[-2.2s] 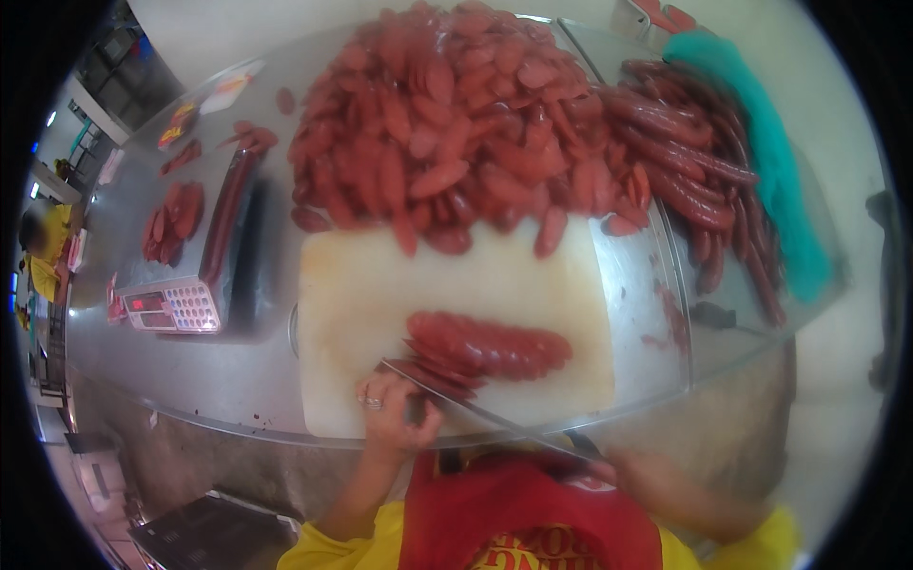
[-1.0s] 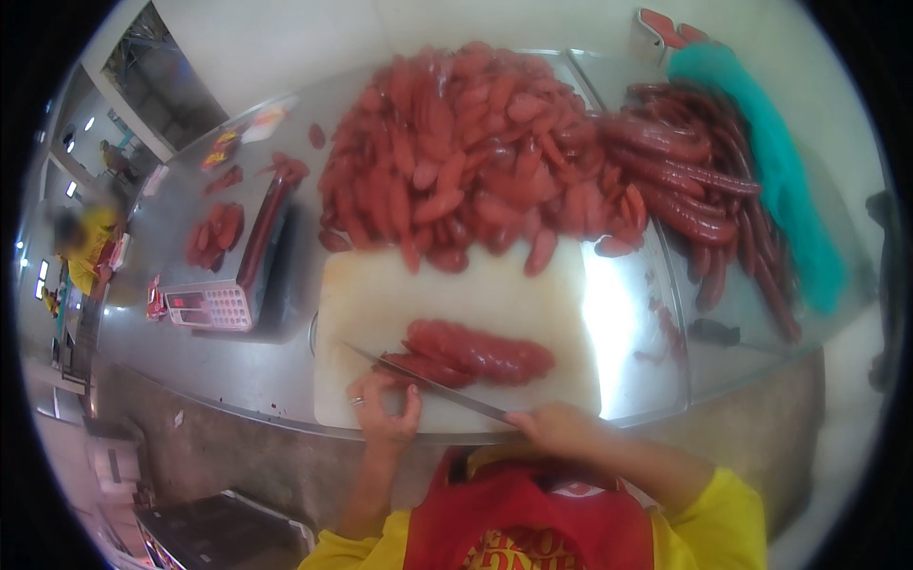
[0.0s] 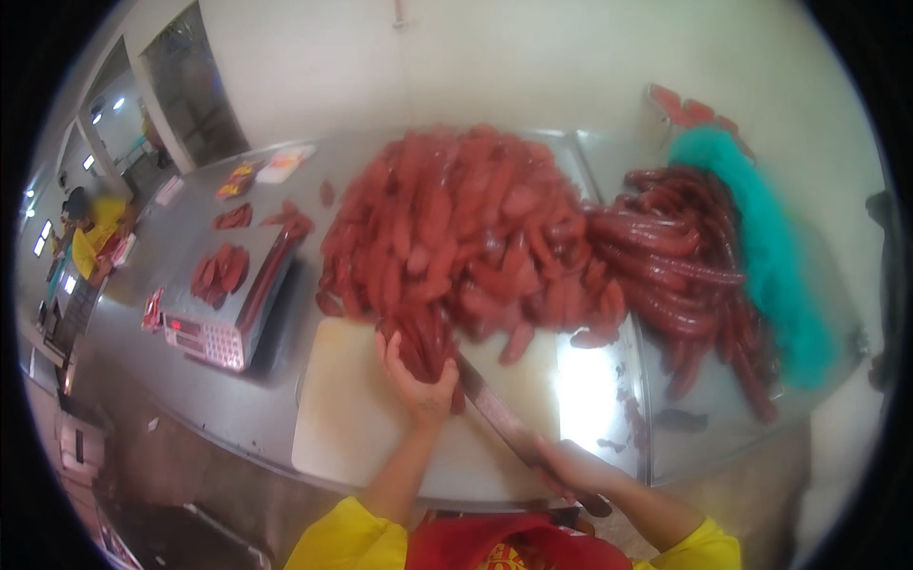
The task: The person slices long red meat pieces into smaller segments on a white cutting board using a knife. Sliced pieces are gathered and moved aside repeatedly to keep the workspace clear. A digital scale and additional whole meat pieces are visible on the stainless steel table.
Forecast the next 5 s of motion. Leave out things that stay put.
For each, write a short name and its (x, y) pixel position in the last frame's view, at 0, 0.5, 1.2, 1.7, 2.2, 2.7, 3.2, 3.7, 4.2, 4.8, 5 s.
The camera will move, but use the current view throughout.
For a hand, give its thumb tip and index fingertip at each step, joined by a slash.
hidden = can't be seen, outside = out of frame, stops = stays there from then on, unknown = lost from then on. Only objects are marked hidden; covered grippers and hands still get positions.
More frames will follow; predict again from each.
long kitchen knife: (502, 419) (567, 272) (693, 368) (702, 400) (575, 402) (534, 425) (549, 457) (558, 476) (554, 488) (524, 475) (549, 494)
long red sausage: hidden hidden (660, 254) (683, 260) (450, 444) (422, 427) (439, 447) stops
left hand: (451, 361)/(396, 334) (486, 164)/(460, 143) (626, 246)/(638, 229) (642, 255)/(643, 234) (441, 467)/(427, 434) (472, 440)/(443, 414) (475, 462)/(472, 443) (488, 467)/(491, 460) (487, 471)/(488, 462) (476, 473)/(472, 464) (478, 473)/(473, 464)
right hand: (535, 436)/(544, 479) (586, 301)/(573, 348) (688, 443)/(661, 461) (700, 454)/(674, 473) (598, 474)/(581, 494) (575, 481)/(576, 490) (597, 494)/(602, 504) (622, 500)/(641, 503) (619, 519)/(638, 520) (586, 509)/(605, 514) (606, 533)/(626, 534)

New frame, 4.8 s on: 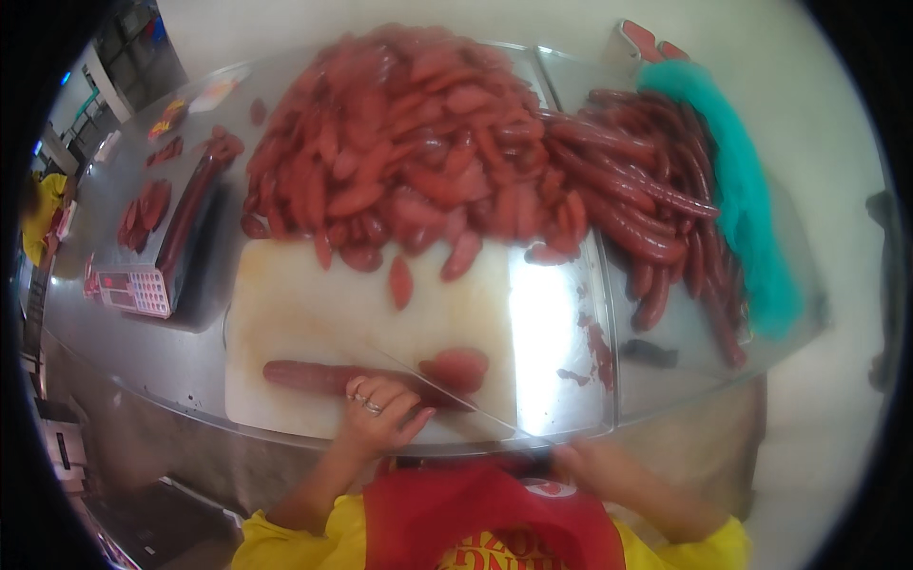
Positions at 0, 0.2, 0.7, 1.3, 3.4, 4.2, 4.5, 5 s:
long kitchen knife: (478, 412) (506, 434) (459, 415) (437, 397) (436, 412) (376, 392) (399, 397) (432, 433)
left hand: (423, 411)/(416, 401) (426, 411)/(418, 401) (414, 414)/(406, 402) (404, 410)/(393, 401) (377, 415)/(363, 403) (378, 410)/(364, 401) (369, 407)/(354, 399) (353, 410)/(341, 399)
right hand: (550, 452)/(570, 457) (574, 481)/(595, 481) (539, 463)/(557, 464) (495, 430)/(514, 439) (501, 446)/(518, 454) (422, 430)/(454, 436) (454, 430)/(480, 443) (495, 479)/(521, 475)

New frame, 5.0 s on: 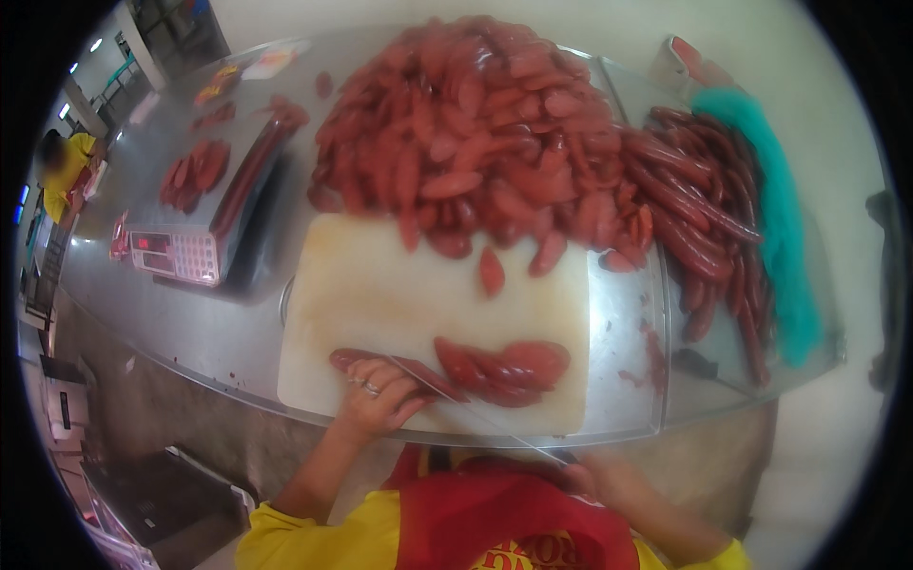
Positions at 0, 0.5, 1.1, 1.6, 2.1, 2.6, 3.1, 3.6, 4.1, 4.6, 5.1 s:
long kitchen knife: (499, 426) (424, 375) (452, 379) (445, 401) (464, 372) (463, 419) (441, 353) (448, 415) (468, 400) (567, 417) (562, 307)
long red sausage: (451, 373) (454, 371) (456, 371) (457, 374) (462, 362) (456, 363) (456, 355) (452, 360) (462, 355) (491, 358) (503, 229)
left hand: (421, 399)/(415, 387) (429, 394)/(420, 382) (408, 393)/(397, 379) (408, 395)/(396, 381) (379, 389)/(375, 370) (379, 389)/(375, 372) (369, 382)/(364, 369) (366, 382)/(361, 371) (358, 362)/(343, 343) (434, 318)/(414, 299) (517, 210)/(458, 173)
right hand: (561, 473)/(580, 469) (458, 406)/(485, 419) (518, 438)/(537, 443) (494, 445)/(523, 452) (518, 425)/(541, 436) (516, 462)/(546, 466) (485, 413)/(506, 416) (505, 460)/(537, 460) (537, 424)/(550, 451) (610, 436)/(611, 474) (591, 303)/(588, 363)

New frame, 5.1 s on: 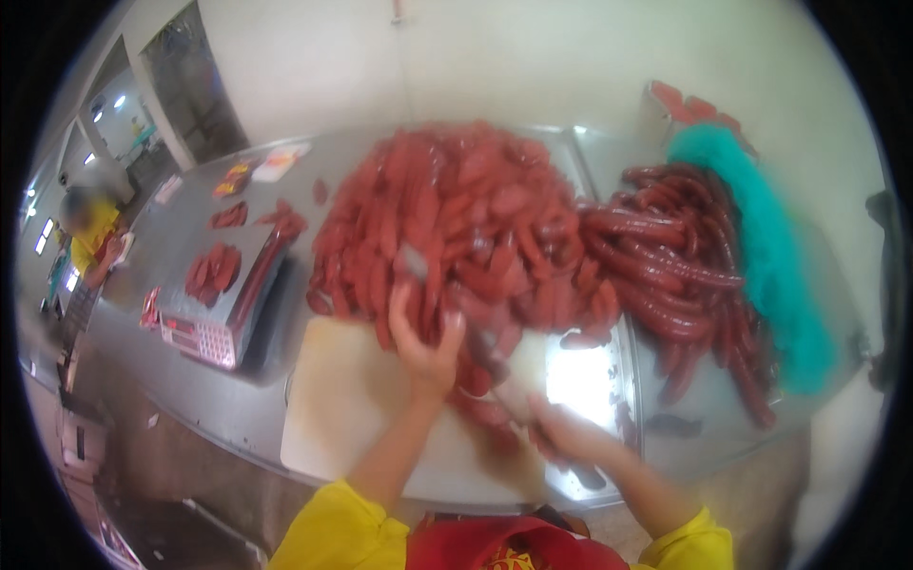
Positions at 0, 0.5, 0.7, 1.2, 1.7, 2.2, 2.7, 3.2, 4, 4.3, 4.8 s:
long kitchen knife: (506, 392) (635, 364) (633, 386) (698, 375) (711, 374) (590, 389) (510, 473) (467, 443) (451, 435) (507, 489) (483, 480)
long red sausage: (635, 224) (635, 224) (635, 224) (635, 224) (648, 226) (467, 455) (409, 443) stops
left hand: (457, 314)/(409, 285) (453, 447)/(475, 397) (508, 432)/(527, 393) (575, 223)/(576, 211) (637, 240)/(632, 217) (447, 472)/(450, 431) (454, 474)/(457, 467) (460, 466)/(459, 463) (457, 467)/(456, 463) (456, 469)/(455, 462) (442, 467)/(439, 459)
right hand: (530, 388)/(538, 440) (650, 400)/(622, 441) (644, 426)/(611, 464) (704, 434)/(674, 465) (713, 441)/(688, 460) (632, 469)/(614, 488) (573, 504)/(597, 508) (515, 462)/(535, 471) (502, 464)/(522, 475) (568, 523)/(585, 526) (545, 517)/(565, 522)

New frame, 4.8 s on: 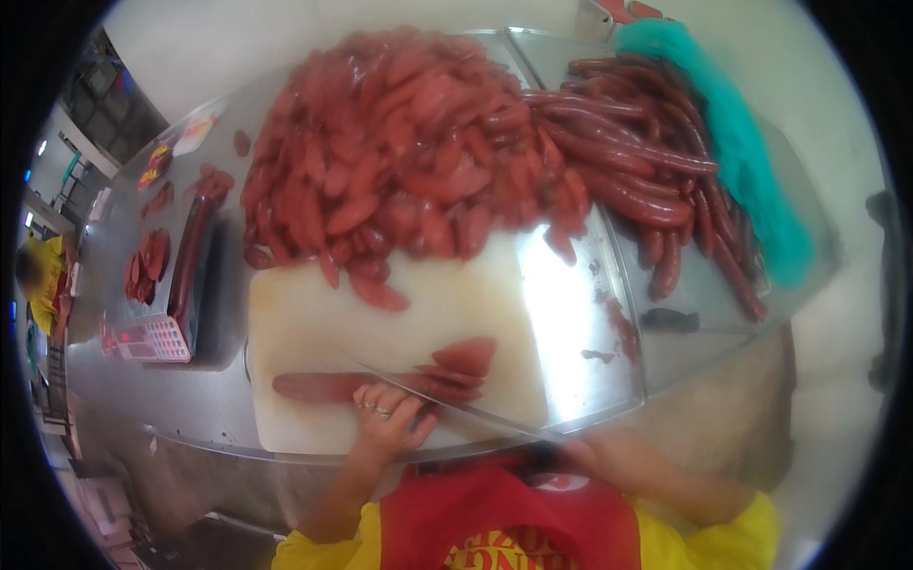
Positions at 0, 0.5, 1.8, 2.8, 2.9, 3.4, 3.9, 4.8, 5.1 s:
long kitchen knife: (478, 413) (415, 377) (396, 388) (418, 417) (366, 392) (439, 432) (413, 424) (402, 433) (324, 395)
left hand: (430, 408)/(424, 400) (423, 408)/(416, 401) (392, 409)/(382, 400) (375, 414)/(362, 403) (374, 414)/(362, 404) (357, 410)/(345, 401) (343, 413)/(331, 403) (330, 413)/(319, 403) (319, 412)/(309, 404)
right hand: (557, 443)/(577, 444) (483, 408)/(514, 418) (464, 421)/(498, 427) (477, 449)/(512, 452) (423, 423)/(460, 429) (510, 473)/(543, 473) (480, 459)/(507, 455) (451, 464)/(492, 468) (376, 428)/(409, 428)

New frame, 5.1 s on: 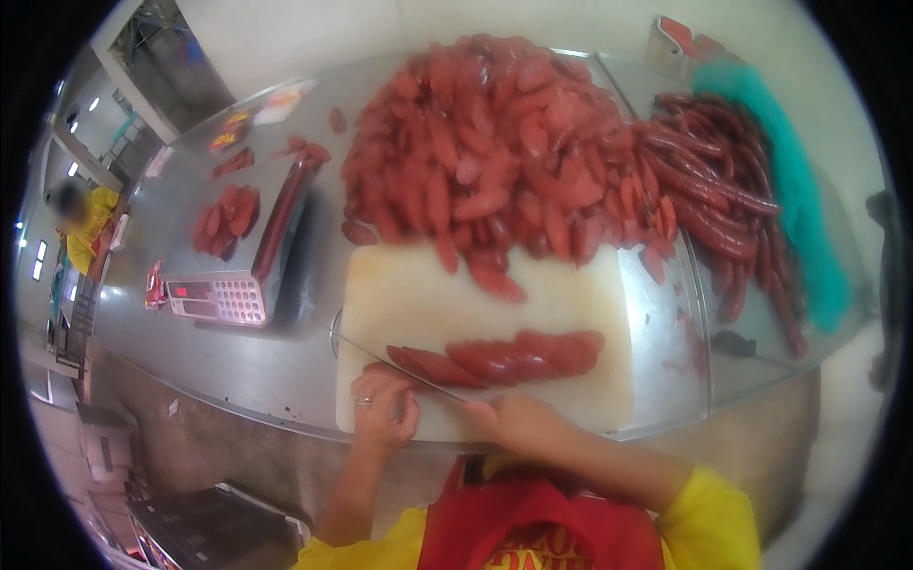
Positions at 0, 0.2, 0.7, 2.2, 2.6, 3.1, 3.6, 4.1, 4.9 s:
long kitchen knife: (421, 379) (484, 419) (415, 377) (689, 248) (706, 333) (751, 351) (761, 358) (642, 368) (568, 392)
long red sausage: (485, 363) (484, 365) (487, 364) (581, 147) hidden hidden hidden hidden hidden
long red sausage: hidden hidden hidden hidden hidden (695, 194) (729, 190) (503, 384) (501, 386)
left hand: (410, 396)/(404, 386) (406, 396)/(400, 385) (404, 393)/(398, 385) (588, 194)/(569, 146) (614, 334)/(620, 320) (671, 194)/(679, 174) (696, 185)/(712, 160) (519, 402)/(508, 370) (552, 414)/(550, 403)
right hand: (475, 416)/(500, 420) (558, 457)/(586, 457) (466, 402)/(493, 421) (717, 268)/(699, 323) (722, 381)/(688, 417) (747, 414)/(714, 434) (752, 420)/(718, 438) (686, 410)/(670, 436) (620, 412)/(633, 420)

